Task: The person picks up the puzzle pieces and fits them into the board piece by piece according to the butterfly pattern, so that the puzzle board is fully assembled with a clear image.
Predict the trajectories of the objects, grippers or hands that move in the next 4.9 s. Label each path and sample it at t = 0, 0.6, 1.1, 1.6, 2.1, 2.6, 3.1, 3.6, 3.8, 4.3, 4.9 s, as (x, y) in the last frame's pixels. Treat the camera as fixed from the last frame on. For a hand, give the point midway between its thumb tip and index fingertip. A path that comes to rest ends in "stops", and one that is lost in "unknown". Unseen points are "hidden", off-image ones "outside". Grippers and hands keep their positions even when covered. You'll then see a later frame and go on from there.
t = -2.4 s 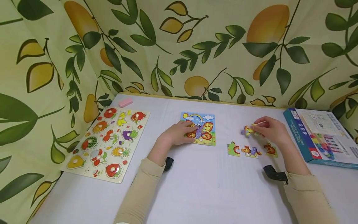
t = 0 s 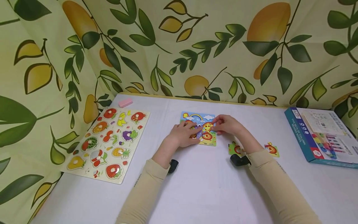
green corner puzzle piece: (234, 149) (234, 149) (234, 149) (235, 149) (233, 147) (209, 135) (187, 129) stops
left hand: (203, 134) (203, 134) (202, 134) (194, 133) (186, 133) (187, 134) (184, 141) (184, 142) (183, 143) (184, 144) (187, 144)
right hand: (215, 126) (215, 128) (236, 137) (239, 151) (237, 150) (213, 132) (193, 130) (191, 132) stops

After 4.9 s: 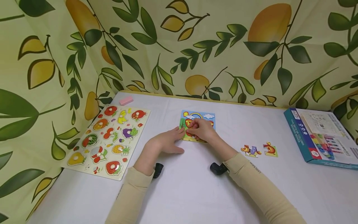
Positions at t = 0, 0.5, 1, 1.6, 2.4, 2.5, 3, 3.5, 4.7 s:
purple butterfly-body puzzle piece: (251, 151) (251, 151) (251, 151) (251, 151) (250, 148) (243, 145) (198, 133) stops
right hand: (190, 130) (191, 129) (194, 129) (246, 145) (251, 149) (245, 144) (203, 131) (199, 131) (201, 130)

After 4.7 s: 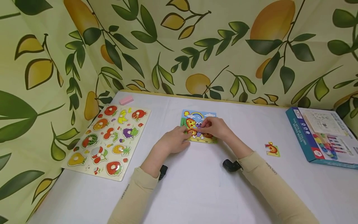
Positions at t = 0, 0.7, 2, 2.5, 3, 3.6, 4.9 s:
orange lower-wing puzzle piece: (272, 149) (272, 149) (272, 149) (273, 149) (273, 149) (240, 136) (210, 135)
left hand: (193, 139) (193, 139) (195, 140) (197, 141) (197, 140) (200, 141) (205, 144)
right hand: (202, 129) (204, 130) (204, 134) (232, 132) (276, 151) (244, 134) (215, 134)

